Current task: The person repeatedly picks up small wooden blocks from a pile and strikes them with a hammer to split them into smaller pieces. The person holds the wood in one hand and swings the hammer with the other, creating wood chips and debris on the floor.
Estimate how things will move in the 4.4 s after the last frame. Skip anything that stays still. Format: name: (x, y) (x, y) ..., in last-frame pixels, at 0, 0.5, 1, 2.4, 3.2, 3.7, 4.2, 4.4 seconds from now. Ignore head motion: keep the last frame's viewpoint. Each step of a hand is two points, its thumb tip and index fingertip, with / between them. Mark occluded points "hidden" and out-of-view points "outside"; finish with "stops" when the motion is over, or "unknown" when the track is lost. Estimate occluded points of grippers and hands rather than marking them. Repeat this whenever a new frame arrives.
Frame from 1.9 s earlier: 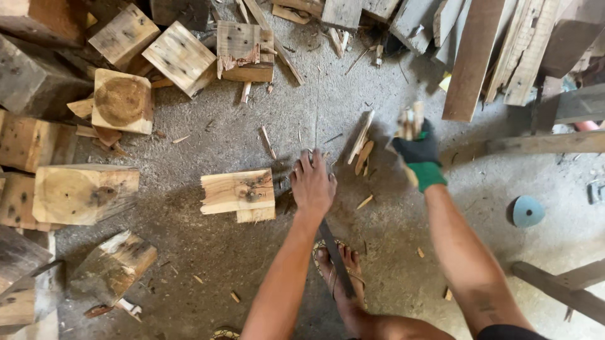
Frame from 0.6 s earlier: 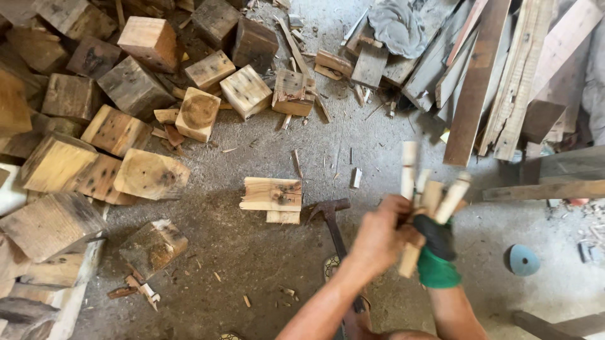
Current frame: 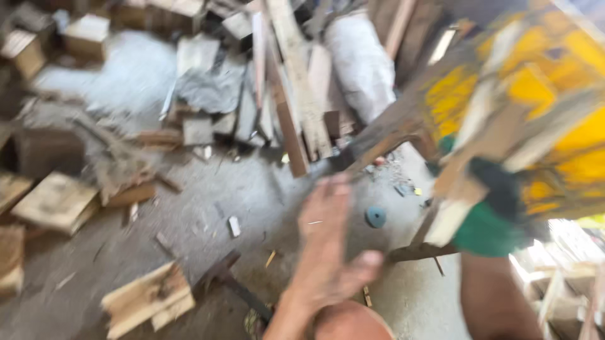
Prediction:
rusty claw hammer: (242, 291) (242, 291) (242, 291) (243, 293) (223, 251) (270, 203) (250, 184) (318, 197)
pale wooden block with nailed board fragment: (151, 300) (151, 300) (154, 297) (159, 293) (144, 283) (147, 282) (155, 273) (157, 273)
left hand: (379, 254)/(344, 187) (154, 255)/(120, 243) (159, 280)/(127, 273) (168, 324)/(118, 299) (135, 329)/(106, 300) (141, 328)/(110, 301) (155, 319)/(118, 292) (154, 316)/(118, 293)
right hand: (453, 170)/(463, 149) (383, 169)/(397, 153) (201, 216)/(210, 216) (230, 307)/(225, 285) (227, 282)/(222, 276) (208, 260)/(213, 253) (238, 229)/(239, 229) (236, 236)/(239, 229)

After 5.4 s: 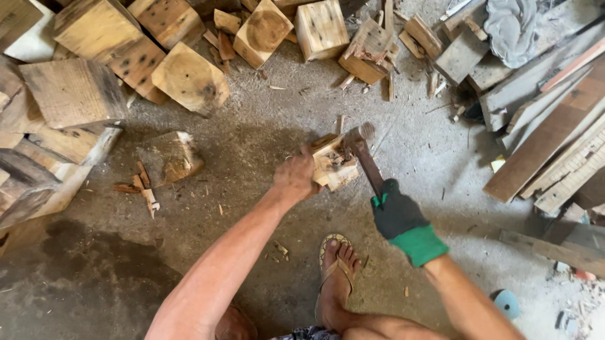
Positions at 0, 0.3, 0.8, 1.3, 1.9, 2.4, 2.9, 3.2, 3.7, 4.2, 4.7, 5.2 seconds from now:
rusty claw hammer: (368, 165) (396, 157) (367, 191) (397, 190) (391, 192) (359, 151) (369, 155) (386, 138) (411, 162) (363, 155) (375, 142) (396, 156)
pale wooden block with nailed board fragment: (332, 163) (330, 157) (328, 158) (323, 163) (305, 154) (317, 136) (320, 145) (328, 145) (324, 142) (325, 141) (329, 145) (345, 147)
left hand: (317, 191)/(302, 151) (318, 173)/(313, 157) (307, 158)/(306, 162) (305, 151)/(305, 157) (301, 193)/(285, 132) (306, 170)/(294, 114) (309, 182)/(299, 124) (309, 179)/(310, 121) (310, 177)/(303, 119) (308, 176)/(303, 116) (320, 186)/(311, 124) (333, 182)/(321, 126)
right hand: (374, 196)/(387, 189) (371, 180)/(378, 182) (354, 206)/(365, 203) (375, 210)/(376, 212) (369, 214)/(373, 215) (358, 172)/(369, 172) (362, 186)/(374, 182) (395, 171)/(403, 161) (384, 182)/(389, 184) (362, 180)/(370, 173) (375, 177)/(391, 161) (380, 181)/(389, 182)

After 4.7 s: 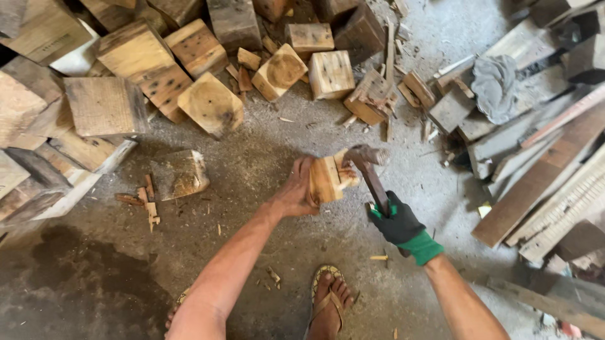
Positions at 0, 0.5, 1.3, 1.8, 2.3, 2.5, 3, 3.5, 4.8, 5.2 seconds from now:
rusty claw hammer: (372, 179) (390, 194) (364, 200) (316, 217) (322, 188) (336, 172) (307, 215) (329, 223) (403, 225) (387, 210)
pale wooden block with nailed board fragment: (329, 178) (343, 182) (331, 193) (328, 213) (337, 210) (333, 207) (313, 194) (315, 200) (305, 192) (310, 182)
left hand: (316, 217)/(314, 157) (329, 214)/(323, 160) (319, 228)/(321, 164) (329, 229)/(310, 183) (346, 232)/(318, 189) (340, 228)/(317, 186) (304, 216)/(312, 182) (310, 223)/(311, 175) (304, 225)/(295, 174) (309, 213)/(301, 159)
right hand: (370, 213)/(386, 198) (374, 217)/(383, 218) (351, 237)/(349, 233) (289, 250)/(299, 256) (272, 194)/(281, 207) (295, 171)/(304, 187) (319, 246)/(323, 227) (328, 270)/(321, 251) (381, 240)/(384, 230) (368, 227)/(373, 214)

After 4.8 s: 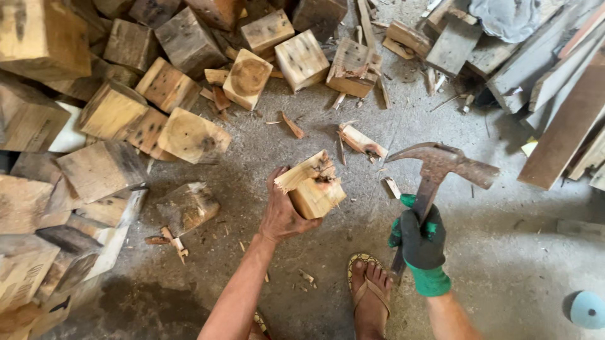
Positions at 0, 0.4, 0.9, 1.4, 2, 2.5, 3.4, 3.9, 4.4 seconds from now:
rusty claw hammer: (427, 192) (402, 183) (353, 154) (384, 150) (530, 201) (386, 164) (416, 199) (406, 199) (362, 182)
pale wooden block with nailed board fragment: (313, 187) (320, 173) (321, 166) (327, 182) (331, 179) (336, 179) (305, 164) (301, 161) (309, 159)
left hand: (324, 219)/(295, 173) (329, 204)/(302, 153) (332, 200)/(301, 150) (325, 211)/(311, 159) (336, 210)/(315, 160) (335, 208)/(319, 159) (305, 200)/(288, 153) (293, 193)/(282, 148) (297, 185)/(288, 144)
right hand: (407, 215)/(408, 202) (385, 205)/(388, 190) (353, 177)/(365, 172) (393, 176)/(395, 164) (431, 202)/(435, 206) (382, 195)/(394, 189) (403, 228)/(405, 213) (393, 226)/(394, 212) (373, 197)/(378, 188)

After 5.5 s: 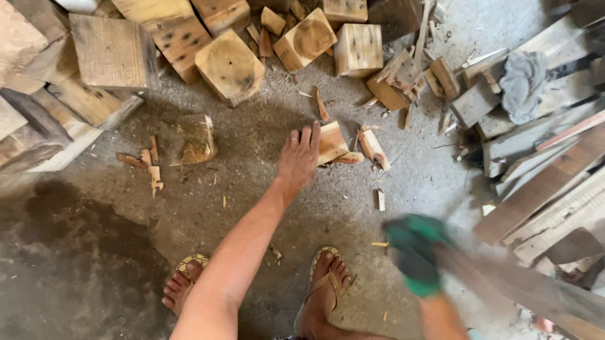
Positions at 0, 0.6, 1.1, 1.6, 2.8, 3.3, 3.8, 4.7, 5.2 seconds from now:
rusty claw hammer: (492, 281) (416, 237) (547, 308) (398, 225) (402, 222) (504, 299) (380, 214) (470, 297) (391, 204)
pale wooden block with nailed board fragment: (329, 144) (335, 145) (341, 146) (347, 155) (322, 163) stops
left hand: (308, 164)/(316, 121) (312, 162)/(321, 127) (318, 161)/(327, 127) (334, 178)/(331, 139) (291, 147)/(331, 135) (286, 156)/(327, 138) (296, 157)/(327, 140) (284, 154)/(326, 140) (297, 150)/(333, 134)
right hand: (379, 218)/(387, 222) (374, 215)/(380, 219) (408, 232)/(414, 234) (378, 244)/(382, 238) (372, 224)/(373, 212) (427, 252)/(415, 247) (364, 231)/(364, 230) (383, 228)/(385, 226) (367, 211)/(372, 216)

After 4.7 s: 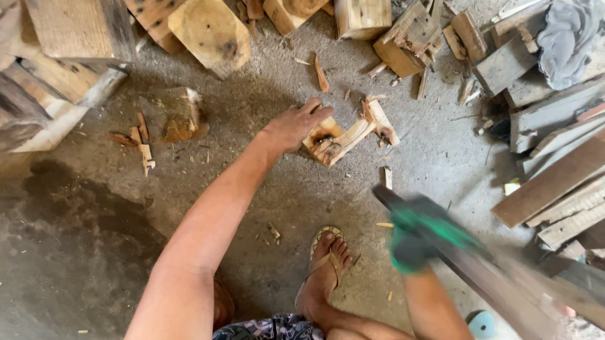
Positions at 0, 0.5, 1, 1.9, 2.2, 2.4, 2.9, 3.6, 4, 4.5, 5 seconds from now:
rusty claw hammer: (482, 283) (400, 181) (395, 196) (523, 263) (364, 161) (367, 160) (525, 278) (368, 164) (522, 217) (368, 164) (528, 292)
pale wooden block with nailed board fragment: (324, 141) (326, 137) (328, 125) (333, 133) (331, 131) (332, 133) (334, 133) (332, 129) (335, 129) (334, 130) (335, 134)
left hand: (283, 128)/(330, 111) (298, 122)/(337, 104) (290, 128)/(328, 86) (295, 123)/(340, 102) (313, 108)/(346, 94) (305, 116)/(339, 99) (295, 121)/(335, 101) (297, 119)/(340, 97) (304, 117)/(339, 94) (304, 121)/(343, 100) (296, 120)/(340, 100)
right hand: (388, 207)/(391, 204) (373, 189)/(379, 194) (379, 211)/(378, 211) (449, 249)/(444, 237) (349, 180)/(360, 180) (358, 182)/(361, 185) (436, 244)/(437, 221) (349, 175)/(356, 177) (409, 209)/(413, 206) (354, 188)/(357, 194) (420, 216)/(413, 212)

